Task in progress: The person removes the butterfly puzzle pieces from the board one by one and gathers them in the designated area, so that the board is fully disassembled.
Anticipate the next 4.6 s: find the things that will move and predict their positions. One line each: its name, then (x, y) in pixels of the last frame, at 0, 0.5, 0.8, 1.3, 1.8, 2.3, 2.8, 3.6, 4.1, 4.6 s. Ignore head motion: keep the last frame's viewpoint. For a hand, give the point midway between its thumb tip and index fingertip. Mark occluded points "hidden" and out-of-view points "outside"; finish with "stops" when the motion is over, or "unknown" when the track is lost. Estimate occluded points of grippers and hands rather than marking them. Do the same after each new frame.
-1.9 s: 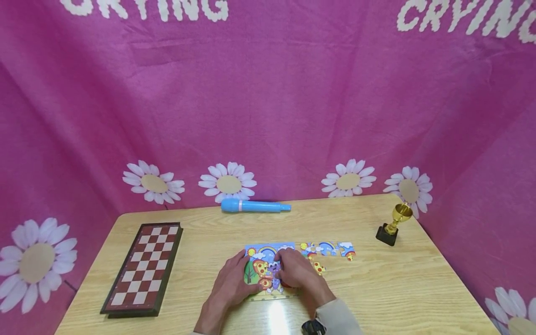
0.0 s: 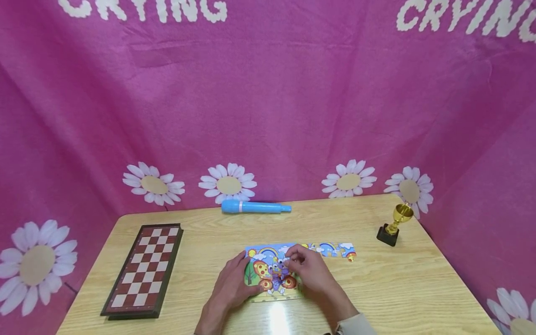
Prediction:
purple butterfly face puzzle piece: (281, 269) (312, 263) (322, 264) (334, 266) (335, 269) hidden hidden (335, 268) stops
right hand: (288, 258) (315, 254) (324, 255) (336, 258) (338, 258) (323, 253) (301, 255) (293, 263) stops

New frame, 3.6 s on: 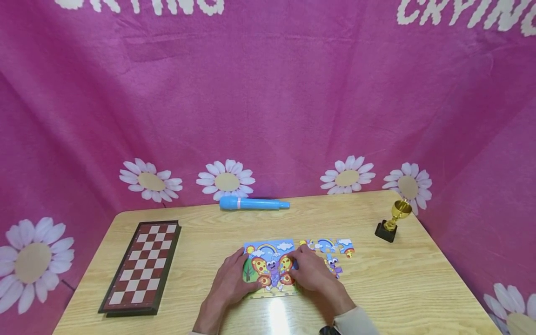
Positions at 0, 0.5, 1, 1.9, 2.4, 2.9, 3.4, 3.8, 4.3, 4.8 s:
yellow spotted wing puzzle piece: (286, 265) (285, 265) (286, 264) (305, 259) (333, 258) (351, 261) (356, 264) stops
right hand: (291, 259) (291, 260) (292, 259) (309, 252) (335, 249) (354, 252) (359, 255) (358, 253) (349, 249) (316, 254)

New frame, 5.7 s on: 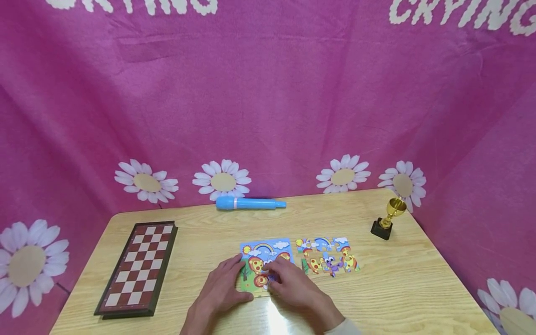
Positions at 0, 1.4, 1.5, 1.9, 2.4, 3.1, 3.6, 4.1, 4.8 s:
green corner puzzle piece: (251, 285) (253, 283) (252, 283) (252, 282) (256, 280) (293, 283) (313, 291) (315, 292) hidden
right hand: (269, 272) (263, 278) (263, 277) (261, 274) (262, 270) (298, 273) (316, 280) (318, 279) (304, 274)

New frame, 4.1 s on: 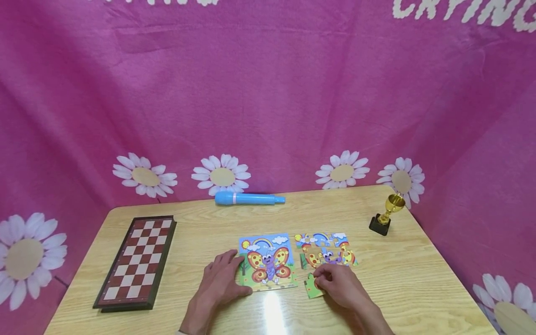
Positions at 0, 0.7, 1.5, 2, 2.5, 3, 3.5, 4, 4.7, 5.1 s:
purple butterfly tail puzzle piece: (271, 278) (271, 278) (271, 278) (271, 278) (269, 276) (268, 276) (268, 275) (287, 270) (321, 272) (333, 275)
right hand: (316, 274) (303, 269) (276, 269) (276, 270) (277, 269) (277, 268) (277, 266) (295, 262) (325, 262) (338, 263)

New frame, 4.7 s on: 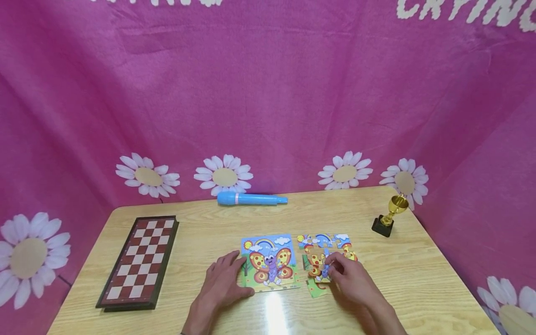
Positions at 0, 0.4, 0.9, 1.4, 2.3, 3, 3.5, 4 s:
purple butterfly tail puzzle piece: (323, 274) (336, 277) (339, 281) (338, 282) hidden (341, 283) stops
right hand: (327, 263) (341, 264) (343, 269) (342, 269) (302, 266) (291, 269) stops

